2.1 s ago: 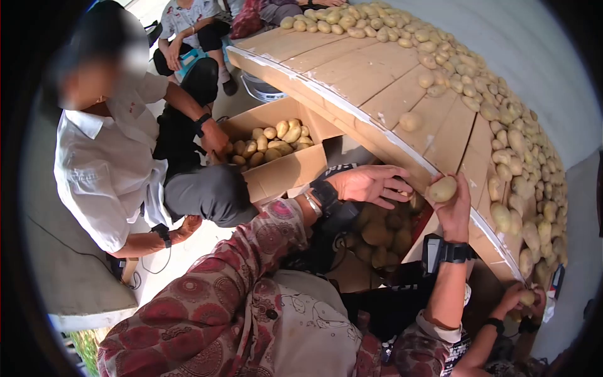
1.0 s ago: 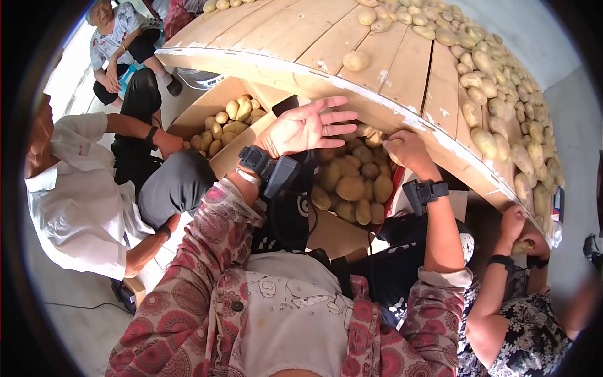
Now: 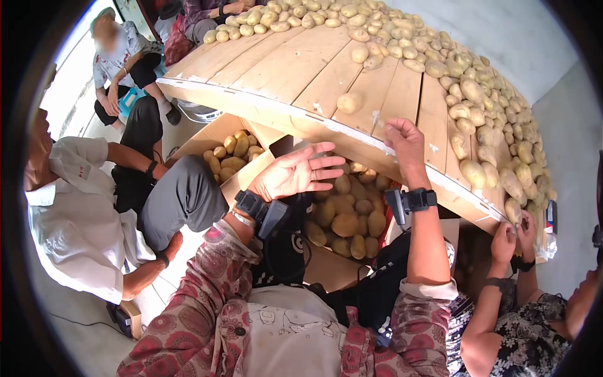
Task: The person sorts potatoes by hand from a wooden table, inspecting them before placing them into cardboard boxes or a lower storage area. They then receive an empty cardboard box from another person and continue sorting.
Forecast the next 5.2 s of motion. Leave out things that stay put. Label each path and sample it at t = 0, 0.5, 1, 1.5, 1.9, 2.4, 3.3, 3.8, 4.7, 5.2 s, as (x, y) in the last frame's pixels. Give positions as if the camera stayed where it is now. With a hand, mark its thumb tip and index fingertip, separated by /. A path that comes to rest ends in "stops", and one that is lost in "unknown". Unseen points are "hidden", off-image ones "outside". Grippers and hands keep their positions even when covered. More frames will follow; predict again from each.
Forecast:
round tan potato: (350, 103) (344, 104) (329, 105) stops
plump oval yellow potato: (345, 224) (345, 224) (345, 224) (345, 224) (345, 224) (345, 225) (354, 196) (333, 182) (329, 182) (329, 178)
right hand: (388, 126)/(386, 121) (340, 115)/(341, 92) (325, 116)/(328, 94) (360, 128)/(373, 97) (415, 137)/(417, 124) (350, 222)/(348, 209) (348, 214)/(353, 182) (329, 180)/(336, 161) (351, 169)/(341, 164) (326, 184)/(332, 154)

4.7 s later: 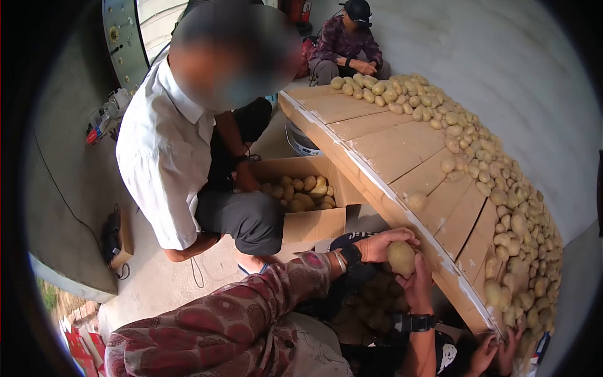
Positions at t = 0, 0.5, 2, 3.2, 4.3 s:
plump oval yellow potato: (401, 257) (407, 254) (408, 251) (428, 187) (433, 192)
left hand: (406, 232)/(412, 237) (411, 230)/(420, 252) (390, 206)/(415, 224) (400, 219)/(417, 236) (399, 217)/(416, 233)
right hand: (420, 254)/(411, 248) (402, 257)/(417, 239) (411, 252)/(418, 245) (432, 184)/(436, 186) (352, 292)/(354, 289)

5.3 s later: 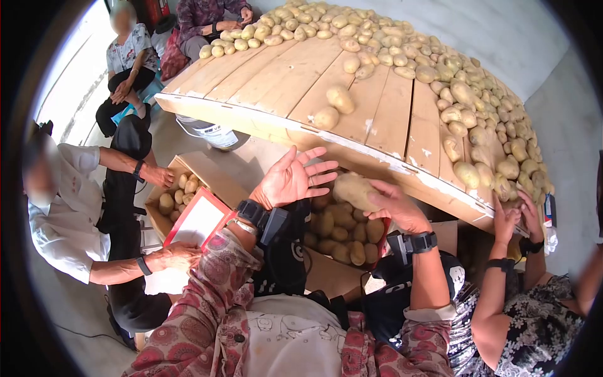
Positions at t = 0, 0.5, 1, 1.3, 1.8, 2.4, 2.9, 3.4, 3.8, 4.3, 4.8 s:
long mottled potato: (358, 192) (373, 139) (354, 128) stops
greenish-yellow potato: hidden hidden hidden hidden hidden hidden (324, 246) (354, 222) (378, 98) (372, 108) (369, 108)
left hand: (293, 145)/(326, 150) (303, 149)/(331, 154) (304, 150)/(332, 154) unknown
right hand: (369, 194)/(362, 184) (372, 147)/(378, 133) (366, 141)/(369, 122) (362, 138)/(369, 124) (367, 136)/(376, 122) (421, 145)/(419, 141) (433, 151)/(431, 146) (438, 153)/(437, 149) (443, 157)/(441, 154) (439, 158)/(437, 153) (433, 161)/(430, 157)

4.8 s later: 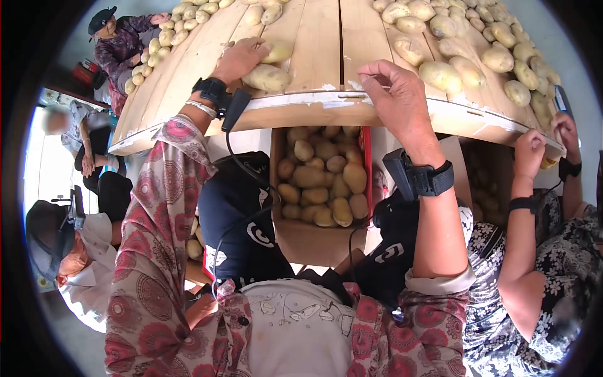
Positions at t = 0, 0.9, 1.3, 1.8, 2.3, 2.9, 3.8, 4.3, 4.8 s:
smooth oblong yellow potato: (354, 177) (355, 177) (299, 157) (308, 46) (300, 64) (300, 61) (306, 65) stops
left hand: (269, 50)/(262, 44) (211, 122)/(209, 116) (223, 117)/(223, 113) (220, 116)/(213, 107) (226, 114)/(222, 103) (224, 115)/(220, 107) (234, 111)/(239, 106) (228, 117)/(228, 113) (235, 118)/(235, 114)
right hand: (364, 78)/(361, 74) (341, 174)/(350, 159) (294, 167)/(293, 149) (289, 57)/(302, 34) (306, 75)/(311, 50) (314, 69)/(312, 43) (343, 187)/(348, 182) (332, 218)/(347, 202) (326, 220)/(339, 204)

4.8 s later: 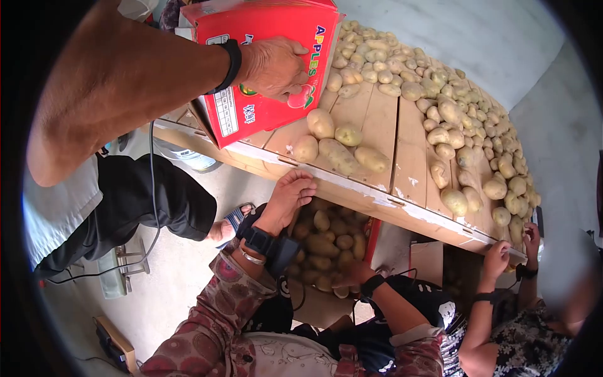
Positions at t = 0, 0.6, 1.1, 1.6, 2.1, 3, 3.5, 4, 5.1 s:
left hand: (308, 180)/(309, 177) (255, 138)/(254, 131) (308, 105)/(311, 96) (285, 110)/(285, 100) (316, 169)/(298, 131) (242, 217)/(253, 204) (273, 261)/(283, 258) (277, 258)/(283, 253) (274, 254)/(281, 250)
right hand: (331, 286)/(342, 275) (332, 231)/(330, 221) (370, 172)/(385, 151) (421, 136)/(417, 128) (388, 145)/(393, 136) (332, 297)/(321, 282) (331, 284)/(325, 263) (317, 315)/(313, 306) (317, 295)/(314, 290)

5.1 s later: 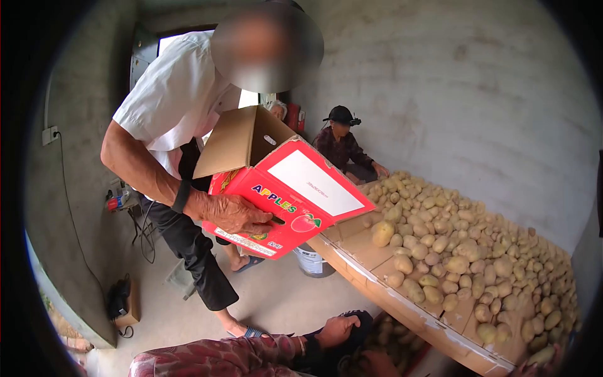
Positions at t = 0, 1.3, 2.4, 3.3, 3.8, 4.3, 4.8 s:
left hand: (352, 323)/(357, 323) (347, 318)/(355, 318) (366, 322)/(374, 323) (395, 339)/(397, 334) (396, 338)/(397, 331) (389, 343)/(393, 335) (395, 336)/(402, 334)
right hand: (362, 362)/(361, 359) (344, 376)/(343, 371) (364, 363)/(366, 355) (392, 334)/(396, 329) (399, 331)/(396, 333) (389, 334)/(388, 336) (385, 325)/(381, 328)

